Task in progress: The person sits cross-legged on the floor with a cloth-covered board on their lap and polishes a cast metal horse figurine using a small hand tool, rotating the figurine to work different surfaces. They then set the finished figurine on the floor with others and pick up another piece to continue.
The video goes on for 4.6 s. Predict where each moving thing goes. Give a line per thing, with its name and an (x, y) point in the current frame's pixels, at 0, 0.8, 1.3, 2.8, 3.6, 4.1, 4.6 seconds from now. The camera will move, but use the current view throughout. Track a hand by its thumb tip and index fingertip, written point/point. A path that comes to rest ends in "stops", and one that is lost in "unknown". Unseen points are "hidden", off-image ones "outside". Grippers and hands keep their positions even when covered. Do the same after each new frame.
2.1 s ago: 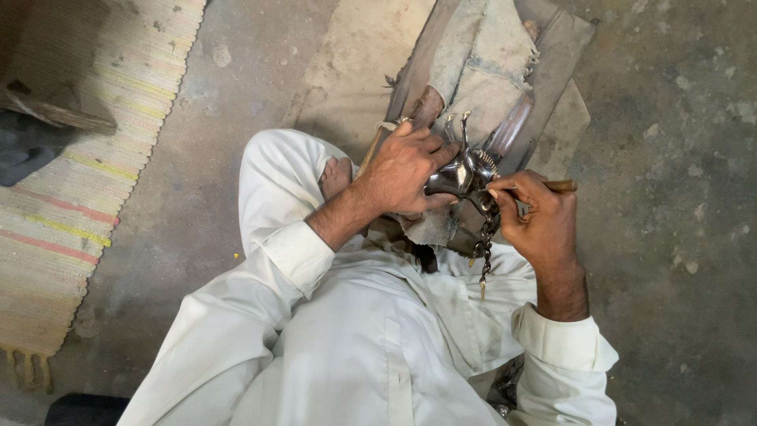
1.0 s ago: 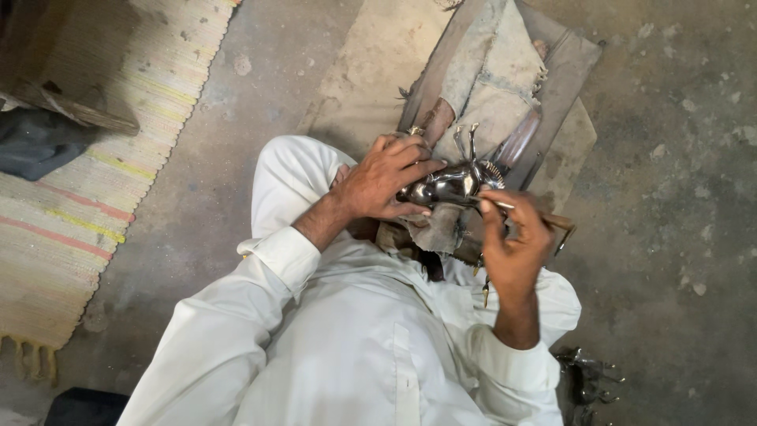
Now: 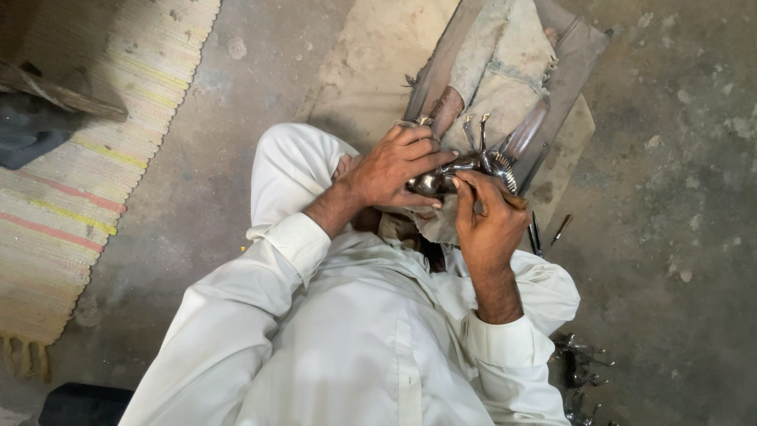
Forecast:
shiny metal animal figurine: (453, 175) (455, 176) (451, 177) (454, 177) (582, 170) (555, 174) (554, 174)
small wooden-handled hand tool: (499, 193) (499, 204) (507, 191) (526, 240) (541, 240) (553, 232) (577, 239)
left hand: (438, 207)/(451, 155) (439, 207)/(456, 155) (439, 208)/(454, 156) (430, 209)/(441, 156) (415, 198)/(421, 147) (400, 185)/(406, 151) (382, 170)/(385, 150)
right hand: (458, 179)/(464, 173) (463, 198)/(460, 195) (467, 181)/(470, 172) (478, 235)/(493, 221) (555, 226)/(548, 219) (538, 182)/(526, 199) (580, 217)/(580, 206)

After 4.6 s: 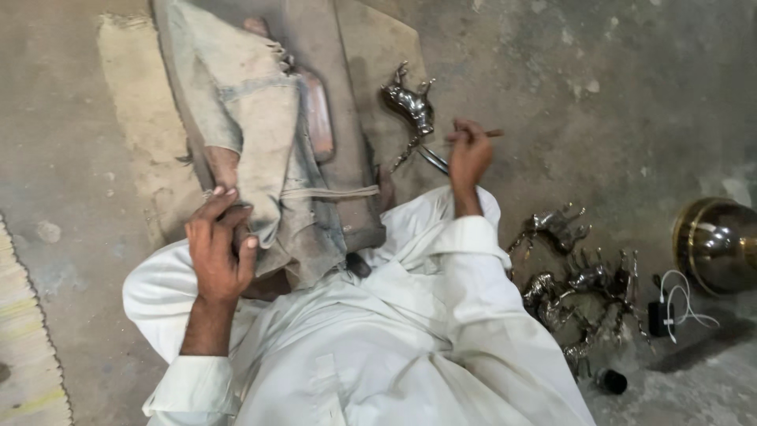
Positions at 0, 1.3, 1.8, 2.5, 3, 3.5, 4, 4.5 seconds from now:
shiny metal animal figurine: (556, 228) (564, 227) (547, 176) (290, 95) (283, 164) (281, 165) (353, 136) (347, 195)
small wooden-handled hand tool: (478, 135) hidden hidden hidden (404, 192) (371, 190) (492, 98) (404, 90)
frayed grey cloth: (263, 130) (263, 130) (263, 130) (242, 149) (223, 121) (226, 120) (228, 151) (257, 126)
left hand: (257, 230)/(249, 208) (276, 209)/(271, 191) (251, 184)/(249, 172) (229, 186)/(240, 190) (225, 179)/(246, 186) (223, 182)/(247, 188) (175, 172)/(203, 161) (339, 184)/(341, 176)
right hand: (466, 116)/(460, 106) (594, 183)/(587, 196) (599, 158)/(599, 173) (382, 160)/(395, 163) (391, 200)/(393, 192) (382, 192)/(365, 193) (505, 107)/(474, 127) (433, 95)/(415, 122)

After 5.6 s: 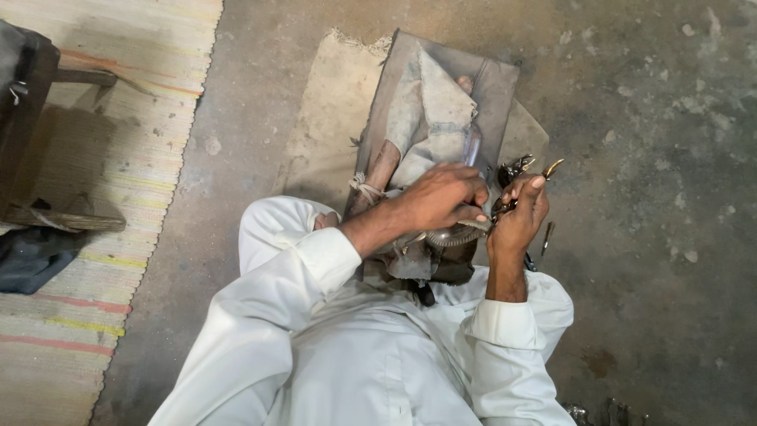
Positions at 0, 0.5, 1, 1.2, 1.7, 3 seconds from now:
shiny metal animal figurine: (450, 228) (442, 215) (438, 214) (447, 198) (413, 190) (419, 209)
small wooden-handled hand tool: (522, 173) (516, 172) (542, 170) (559, 168) (411, 306) hidden
frayed grey cloth: (438, 142) (438, 137) (438, 134) (426, 130) (425, 125) (416, 131)
left hand: (482, 224)/(478, 209) (413, 210)/(411, 197) (425, 161)/(416, 151) (386, 151)/(379, 151) (367, 137)/(371, 144) (341, 152)/(353, 133)
right hand: (544, 180)/(518, 196) (541, 179)/(514, 195) (546, 185)/(520, 199) (558, 196)/(532, 202) (395, 307)/(402, 292) (441, 293)/(433, 293)

